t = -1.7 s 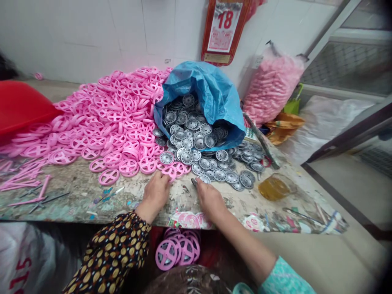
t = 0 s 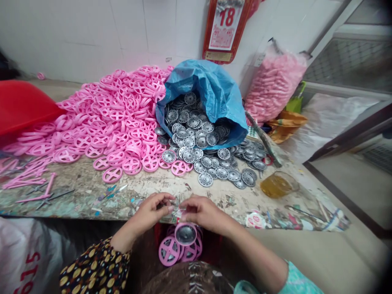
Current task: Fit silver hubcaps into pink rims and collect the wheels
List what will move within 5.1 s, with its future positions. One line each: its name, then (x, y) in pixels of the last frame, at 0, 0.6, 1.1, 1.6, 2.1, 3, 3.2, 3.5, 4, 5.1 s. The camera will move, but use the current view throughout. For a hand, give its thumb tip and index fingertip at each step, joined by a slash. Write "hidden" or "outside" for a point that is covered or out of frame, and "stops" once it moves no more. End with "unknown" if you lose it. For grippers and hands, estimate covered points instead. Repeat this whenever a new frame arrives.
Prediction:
pink wheel rim: (186, 234) (200, 249) stops
silver hubcap: (186, 234) (201, 250) stops
pink wheel rim: (179, 168) (178, 169) (180, 189) (181, 195) (178, 194) (187, 225) (193, 244) hidden hidden hidden
silver hubcap: hidden (207, 175) (183, 187) (181, 197) (178, 194) (187, 226) (193, 245) hidden hidden hidden
pink wheel rim: hidden hidden hidden hidden hidden hidden hidden (137, 162) (172, 186) (180, 240)
silver hubcap: hidden hidden hidden hidden hidden hidden hidden (208, 164) (193, 176) (180, 240)
left hand: (172, 207)/(174, 199) (179, 177)/(180, 176) (178, 183)/(177, 182) (182, 189)/(179, 188) (179, 190)/(174, 187) (170, 189)/(169, 188) (152, 172)/(147, 162) (152, 162)/(144, 160) (172, 184)/(169, 182) (156, 176)/(156, 169)
right hand: (185, 211)/(181, 205) (211, 184)/(203, 173) (187, 187)/(186, 179) (181, 197)/(184, 189) (182, 200)/(183, 186) (185, 215)/(179, 211) (195, 198)/(191, 193) (210, 169)/(208, 160) (199, 174)/(196, 172) (196, 181)/(194, 177)

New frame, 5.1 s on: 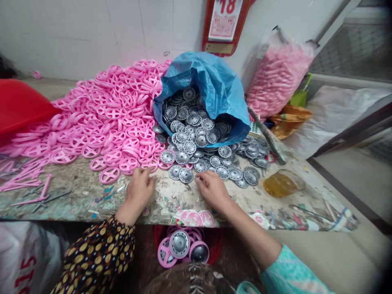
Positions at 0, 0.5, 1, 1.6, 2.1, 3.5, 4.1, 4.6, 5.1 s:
pink wheel rim: (149, 164) (154, 180) (171, 198) (181, 208) (183, 220) (184, 247) stops
silver hubcap: hidden (211, 168) (172, 198) (181, 209) (183, 221) (184, 247) stops
pink wheel rim: hidden hidden hidden hidden hidden (151, 164) (164, 188) (166, 190) (170, 188)
silver hubcap: (186, 176) (186, 176) (186, 176) (186, 176) (186, 176) (189, 184) (189, 185) (173, 178) (181, 185)
left hand: (154, 176)/(154, 169) (152, 179)/(151, 181) (173, 195)/(169, 193) (188, 217)/(176, 203) (182, 214)/(183, 212) (159, 170)/(164, 166) (162, 191)/(159, 190) (168, 198)/(164, 180) (166, 182)/(170, 182)
right hand: (196, 181)/(194, 177) (206, 171)/(201, 165) (180, 215)/(170, 195) (182, 208)/(184, 200) (183, 220)/(185, 211) (191, 184)/(192, 180) (192, 182)/(193, 179) (177, 177)/(179, 174) (187, 183)/(188, 180)

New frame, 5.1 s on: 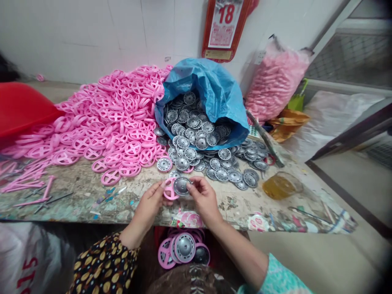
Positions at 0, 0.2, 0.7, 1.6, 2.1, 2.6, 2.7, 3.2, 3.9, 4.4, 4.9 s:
pink wheel rim: (171, 189) (176, 198) (180, 208) (209, 252) (209, 252) (209, 252) (209, 252) (209, 252) hidden hidden hidden
silver hubcap: (182, 186) (176, 198) (180, 210) (210, 251) (210, 251) (210, 251) (210, 251) (210, 251) hidden hidden hidden
pink wheel rim: (164, 166) (164, 166) (164, 166) (167, 166) (183, 205) (184, 210) (184, 214) (185, 220) (208, 251) stops
silver hubcap: (164, 164) (164, 164) (164, 164) (167, 163) (181, 205) (184, 213) (184, 216) (185, 221) (209, 251) stops
pink wheel rim: hidden hidden hidden hidden hidden hidden hidden hidden (119, 168) (160, 192) (180, 207)
silver hubcap: hidden hidden hidden hidden hidden hidden hidden hidden hidden (226, 174) (181, 208)
left hand: (168, 184)/(171, 183) (176, 192)/(176, 190) (180, 201)/(180, 200) (171, 167)/(165, 156) (184, 216)/(186, 188) (183, 210)/(186, 204) (185, 213)/(187, 207) (187, 218)/(187, 214) (128, 174)/(127, 173) (154, 193)/(151, 193) (181, 203)/(179, 198)
right hand: (188, 185)/(189, 181) (182, 194)/(182, 188) (181, 204)/(183, 200) (192, 219)/(186, 219) (184, 202)/(185, 192) (187, 207)/(187, 203) (187, 208)/(185, 205) (186, 210)/(187, 211) (206, 198)/(203, 198) (221, 178)/(218, 174) (187, 199)/(184, 193)

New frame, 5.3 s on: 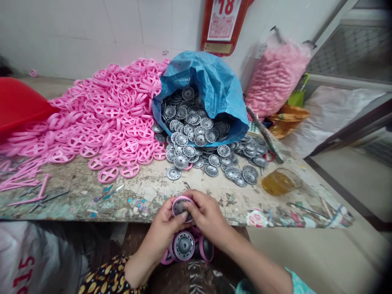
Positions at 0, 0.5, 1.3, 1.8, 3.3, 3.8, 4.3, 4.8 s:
pink wheel rim: (183, 209) (182, 218) (176, 248) stops
silver hubcap: (183, 211) (182, 220) (176, 248) stops
pink wheel rim: (188, 166) (188, 166) (186, 169) (186, 190) (171, 209) (178, 221) (192, 234) (207, 248)
silver hubcap: hidden hidden hidden hidden (170, 210) (178, 224) (192, 235) (208, 248)
pink wheel rim: (130, 170) (130, 170) (130, 170) (130, 170) (130, 170) (130, 170) (130, 170) (138, 176)
left hand: (188, 211)/(185, 202) (182, 209)/(185, 209) (165, 199)/(168, 200) (170, 198)/(168, 191) (173, 216)/(169, 199) (177, 223)/(178, 217) (135, 185)/(136, 179) (138, 184)/(138, 184)
right hand: (185, 203)/(181, 201) (183, 208)/(182, 211) (186, 172)/(187, 172) (193, 186)/(197, 189) (175, 206)/(172, 197) (181, 215)/(180, 215) (191, 237)/(185, 234) (203, 191)/(199, 189)

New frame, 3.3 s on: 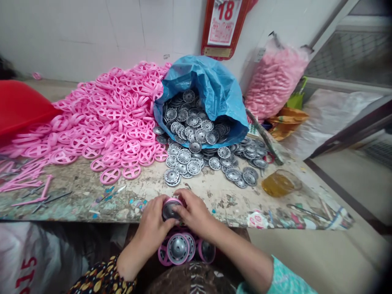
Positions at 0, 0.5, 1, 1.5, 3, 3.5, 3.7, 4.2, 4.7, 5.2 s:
pink wheel rim: (178, 248) (178, 248) (178, 248) (178, 248) (178, 248) (178, 248) (178, 248) (179, 249) (178, 237) hidden
silver hubcap: (178, 248) (178, 248) (178, 248) (178, 248) (178, 248) (178, 248) (178, 248) (179, 249) (178, 237) hidden
pink wheel rim: (173, 209) (180, 222) (194, 235) (209, 248) (209, 248) (209, 248) hidden hidden hidden hidden
silver hubcap: (171, 211) (180, 224) (194, 236) (210, 248) (210, 248) (210, 248) hidden hidden hidden hidden
pink wheel rim: (130, 171) (130, 171) (130, 171) (140, 177) (184, 204) (184, 213) (196, 244) (205, 237) (207, 247) hidden
silver hubcap: hidden hidden hidden hidden (184, 205) (183, 215) (196, 245) (205, 236) (208, 244) hidden
left hand: (174, 217)/(170, 200) (178, 224)/(180, 218) (137, 186)/(138, 180) (140, 185)/(140, 185) (178, 201)/(180, 196) (184, 206)/(183, 206) (182, 229)/(183, 231) (171, 257)/(173, 252) (169, 245)/(171, 237) (177, 229)/(177, 227)
right hand: (176, 207)/(173, 198) (182, 216)/(182, 216) (192, 238)/(186, 235) (204, 192)/(200, 190) (187, 202)/(188, 193) (186, 210)/(185, 206) (198, 236)/(195, 234) (216, 249)/(212, 230) (215, 251)/(208, 235) (204, 241)/(193, 227)

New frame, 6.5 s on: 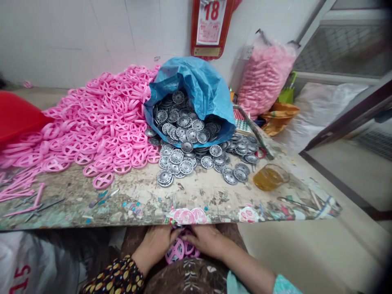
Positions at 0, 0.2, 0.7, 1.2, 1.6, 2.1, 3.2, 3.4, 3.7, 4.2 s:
pink wheel rim: hidden hidden hidden hidden hidden (138, 176) (143, 173) (146, 175) (142, 177) (171, 205)
silver hubcap: hidden hidden hidden (190, 183) (194, 180) (194, 180) (200, 184) (201, 187) (203, 179) (174, 207)
left hand: (177, 229)/(175, 225) (172, 229)/(172, 225) (173, 238)/(175, 226) (147, 215)/(152, 204) (123, 155)/(111, 149) (141, 168)/(134, 163) (155, 171)/(149, 157) (148, 173)/(148, 163) (142, 174)/(140, 168) (171, 201)/(173, 198)
right hand: (185, 239)/(181, 218) (195, 244)/(184, 232) (223, 168)/(234, 162) (187, 191)/(189, 176) (185, 192)/(187, 178) (185, 192)/(186, 178) (204, 183)/(203, 175) (199, 193)/(201, 181) (208, 184)/(205, 181) (179, 201)/(178, 197)

